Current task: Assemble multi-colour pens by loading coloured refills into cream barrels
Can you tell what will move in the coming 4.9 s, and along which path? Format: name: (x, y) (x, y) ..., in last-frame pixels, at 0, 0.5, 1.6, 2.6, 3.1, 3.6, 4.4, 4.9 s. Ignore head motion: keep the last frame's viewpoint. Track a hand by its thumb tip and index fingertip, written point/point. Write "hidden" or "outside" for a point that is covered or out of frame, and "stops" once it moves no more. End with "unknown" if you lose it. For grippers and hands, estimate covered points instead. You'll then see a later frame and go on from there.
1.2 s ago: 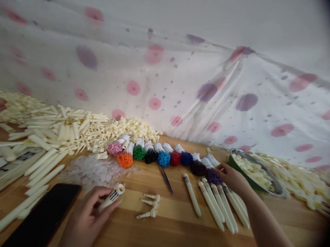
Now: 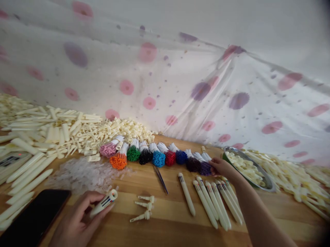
cream slotted pen barrel: (105, 202) (106, 204) (112, 209) (116, 214) (119, 219) (115, 214) (118, 228) (119, 229)
blue tweezers: (161, 179) (161, 179) (161, 179) (161, 179) (161, 179) (159, 175) (140, 215) (139, 217)
purple-tipped refill: hidden (211, 164) (203, 165) (136, 208) (130, 218) hidden hidden hidden
left hand: (108, 206)/(104, 202) (110, 209)/(106, 206) (117, 213)/(110, 210) (118, 219)/(124, 203) (120, 224)/(126, 206) (115, 221)/(122, 203) (118, 235)/(130, 208) (116, 238)/(129, 210)
right hand: (205, 163)/(206, 164) (214, 162)/(212, 166) (217, 170)/(219, 174) (150, 202)/(153, 206) (134, 223)/(135, 224) (164, 178)/(165, 180) (158, 215)/(146, 208) (155, 217)/(144, 209)

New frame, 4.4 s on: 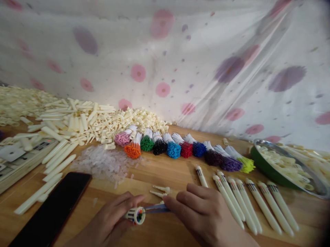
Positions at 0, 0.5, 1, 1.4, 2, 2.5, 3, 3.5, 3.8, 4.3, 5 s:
cream slotted pen barrel: (134, 215) (135, 216) (135, 216) (135, 216) (135, 217) (135, 212) (135, 210) (129, 196) (125, 188) stops
blue tweezers: (157, 209) (155, 211) (155, 211) (156, 212) (155, 211) (154, 207) (153, 208) (178, 173) (176, 175) stops
left hand: (134, 221)/(145, 197) (133, 223)/(144, 199) (131, 223)/(143, 200) (133, 223)/(144, 199) (134, 225)/(145, 199) (133, 219)/(145, 197) (134, 217)/(144, 194) (132, 201)/(136, 187) (123, 193)/(127, 179) stops
right hand: (176, 211)/(163, 201) (173, 213)/(160, 202) (174, 214)/(161, 202) (172, 217)/(160, 206) (173, 215)/(159, 205) (170, 204)/(162, 211) (165, 206)/(158, 211) (177, 174)/(181, 181) (182, 171)/(187, 176) (245, 162)/(248, 162) (245, 162)/(246, 164)

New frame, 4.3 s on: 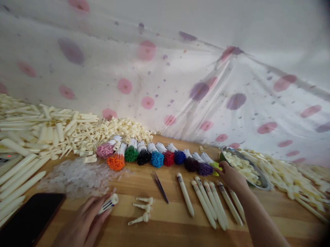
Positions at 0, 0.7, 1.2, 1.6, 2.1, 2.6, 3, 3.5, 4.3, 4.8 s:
cream slotted pen barrel: (108, 204) (108, 204) (109, 204) (109, 205) (111, 207) (113, 215) (114, 215) (116, 218) (118, 221) (115, 217)
yellow-tipped refill: hidden hidden hidden (213, 164) (222, 165) (145, 208) (143, 209) (138, 214) (131, 219) (125, 215)
left hand: (103, 212)/(109, 196) (102, 212)/(109, 196) (102, 213)/(110, 196) (103, 213)/(112, 197) (108, 212)/(114, 197) (109, 221)/(116, 202) (110, 221)/(114, 210) (113, 223)/(116, 212) (117, 227)/(120, 216) (113, 225)/(117, 213)
right hand: (215, 167)/(218, 167) (216, 167)/(217, 168) (210, 164)/(211, 164) (212, 165)/(214, 169) (226, 175)/(226, 177) (160, 202)/(173, 219) (159, 203)/(170, 216) (150, 210)/(160, 221) (132, 216)/(141, 230) (158, 187)/(162, 187)

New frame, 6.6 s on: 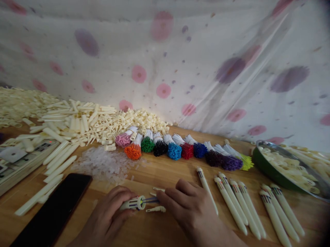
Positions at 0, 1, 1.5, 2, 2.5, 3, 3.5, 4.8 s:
right hand: (164, 204)/(156, 197) (168, 207)/(158, 196) (167, 208)/(157, 198) (166, 207)/(158, 200) (161, 200)/(159, 208) (165, 203)/(158, 199) (162, 204)/(162, 215) (164, 205)/(159, 216)

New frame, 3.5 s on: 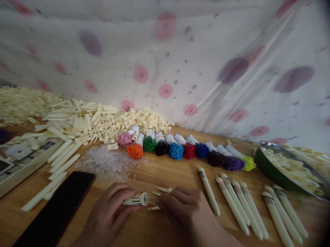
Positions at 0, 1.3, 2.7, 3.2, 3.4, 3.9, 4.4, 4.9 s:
blue tweezers: (154, 201) (152, 201) (185, 174) stops
cream plunger cap: (164, 189) (164, 189) (164, 189) (164, 189) (164, 189) (167, 179) (159, 221) (149, 213)
left hand: (135, 203)/(137, 194) (134, 204)/(138, 195) (135, 200)/(137, 195) (135, 203)/(139, 196) (132, 199)/(136, 188) (128, 200)/(134, 195) (129, 201)/(136, 195) (131, 203)/(139, 197)
right hand: (165, 202)/(164, 213) (166, 203)/(162, 214) (154, 205)/(151, 195) (155, 202)/(153, 201) (166, 187)/(162, 186) (172, 185)/(169, 184) (153, 242)/(154, 214) (144, 226)/(144, 209)

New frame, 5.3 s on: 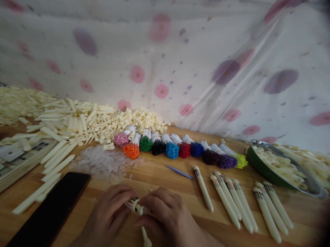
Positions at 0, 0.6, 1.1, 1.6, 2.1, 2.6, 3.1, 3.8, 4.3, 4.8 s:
cream plunger cap: (139, 209) (139, 207) (139, 206) (142, 208) (141, 210) (140, 209) (143, 208) (141, 205) (146, 205) (144, 200)
left hand: (128, 202)/(136, 196) (130, 202)/(137, 197) (130, 206)/(138, 196) (130, 207)/(138, 198) (131, 208)/(139, 198) (132, 208)/(139, 199) (134, 211)/(142, 198) (135, 211)/(142, 198) (134, 214)/(145, 198) (134, 209)/(147, 193)
right hand: (136, 223)/(138, 206) (144, 213)/(139, 207) (148, 212)/(142, 213) (150, 213)/(145, 213) (146, 214)/(142, 213) (147, 211)/(144, 211) (148, 201)/(156, 215) (149, 197)/(158, 211) (151, 192)/(161, 213) (151, 196)/(158, 206)

